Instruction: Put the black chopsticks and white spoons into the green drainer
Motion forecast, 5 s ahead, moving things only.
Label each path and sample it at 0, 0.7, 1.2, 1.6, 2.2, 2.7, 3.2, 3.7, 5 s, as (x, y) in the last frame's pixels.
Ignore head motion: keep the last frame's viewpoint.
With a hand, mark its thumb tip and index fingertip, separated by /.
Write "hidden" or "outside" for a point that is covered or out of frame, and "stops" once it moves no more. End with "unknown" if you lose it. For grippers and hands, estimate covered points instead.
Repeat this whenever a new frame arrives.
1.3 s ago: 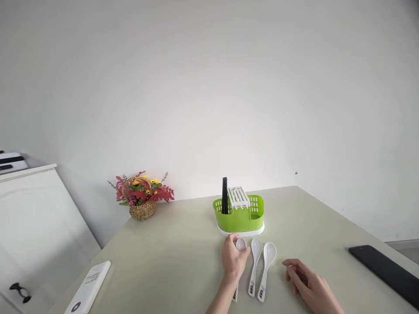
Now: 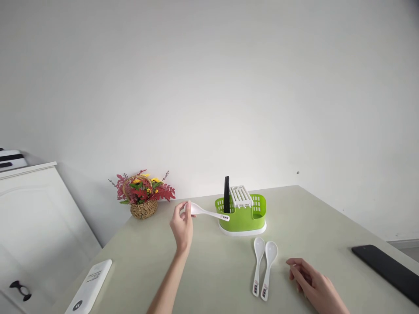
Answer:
white spoon: (207, 212) (229, 205) (229, 210) stops
white spoon: (258, 264) (258, 264) (258, 264) (258, 264) (258, 264) (258, 264) (258, 264) (249, 268) (214, 207)
left hand: (190, 204)/(188, 204) (231, 205)/(237, 202) (230, 212)/(233, 204) (227, 214)/(229, 207) (226, 214)/(230, 205) (220, 219)/(222, 207) (263, 262)/(255, 243) (251, 263)/(250, 266) (217, 207)/(218, 207)

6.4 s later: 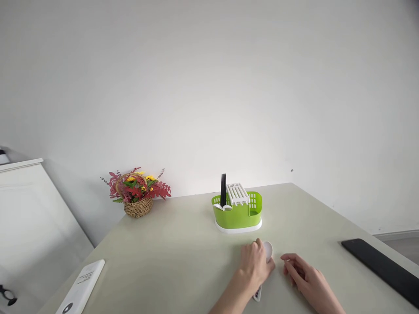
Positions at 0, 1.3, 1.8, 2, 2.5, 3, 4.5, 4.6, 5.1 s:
green utensil drainer: (238, 212) (238, 212) (238, 212) (238, 212) (238, 212) (238, 212) (267, 197) stops
white spoon: (264, 267) (207, 198) (209, 200) (210, 201) (237, 187) stops
left hand: (272, 260)/(265, 251) (214, 198)/(209, 197) (215, 200)/(212, 200) (215, 202)/(213, 201) (202, 204)/(201, 204) (195, 231)/(195, 232) (200, 235)/(201, 238) (199, 235)/(201, 238) (197, 238)/(198, 237)
right hand: (285, 262)/(282, 263) (284, 264)/(283, 264) (284, 262)/(281, 261) (284, 263)/(281, 261) (284, 263)/(282, 263) (259, 233)/(259, 217) (276, 210)/(280, 198) (274, 213)/(284, 198) (272, 238)/(276, 224)

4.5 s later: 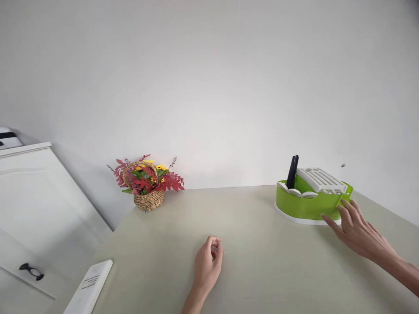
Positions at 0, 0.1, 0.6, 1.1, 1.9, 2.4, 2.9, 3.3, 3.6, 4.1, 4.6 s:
green utensil drainer: (313, 200) (313, 200) (311, 200) (311, 200) (311, 200) (311, 200) (309, 201) (306, 201) (293, 206) (263, 224) (260, 230)
left hand: (221, 244)/(223, 245) (221, 244)/(222, 245) (217, 247)/(218, 244) (221, 251)/(213, 234) (224, 247)/(213, 230) (222, 242)/(213, 226) (221, 243)/(213, 228) (219, 245)/(212, 230) (219, 245)/(212, 230) (220, 245)/(214, 230) (212, 197)/(216, 196)
right hand: (329, 219)/(332, 202) (325, 223)/(339, 202) (317, 254)/(320, 234) (317, 254)/(319, 234) (315, 252)/(319, 232) (331, 223)/(344, 204) (330, 225)/(331, 202) (319, 227)/(325, 202) (308, 239)/(306, 210) (292, 268)/(286, 230) (316, 299)/(302, 254)

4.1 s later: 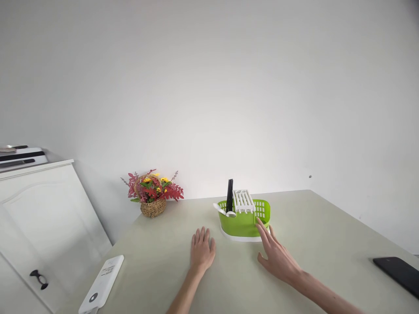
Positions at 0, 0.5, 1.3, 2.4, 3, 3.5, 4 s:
bunch of black chopsticks: (230, 198) (230, 198) (226, 200) hidden (162, 277) (160, 266) (160, 266)
left hand: (213, 241)/(209, 231) (206, 199)/(210, 200) (228, 181)/(229, 188) unknown
right hand: (265, 253)/(258, 222) (278, 270)/(268, 237) (277, 269)/(270, 247) (277, 273)/(270, 255) stops

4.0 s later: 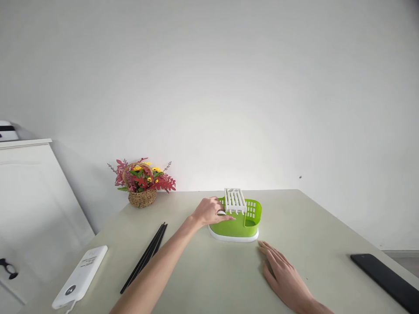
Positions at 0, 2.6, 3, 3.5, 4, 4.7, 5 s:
green utensil drainer: (235, 219) (235, 219) (235, 219) (235, 219) (235, 219) (233, 217) (213, 208)
white spoon: (221, 213) (170, 236) (164, 252) (162, 259) (160, 265) (187, 246) (187, 246)
white spoon: hidden (180, 224) (176, 247) (173, 257) (170, 261) (178, 260) (178, 260)
white spoon: hidden (186, 220) (183, 241) (181, 246) (186, 246) stops
left hand: (234, 221)/(222, 217) (187, 204)/(177, 214) (188, 222)/(176, 231) (186, 226)/(181, 234) (186, 223)/(182, 228) (262, 216)/(252, 198) (218, 197)/(222, 189)

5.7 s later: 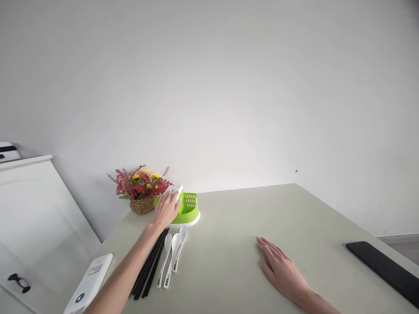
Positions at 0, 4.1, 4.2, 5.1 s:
bunch of black chopsticks: (151, 263) hidden hidden (148, 243)

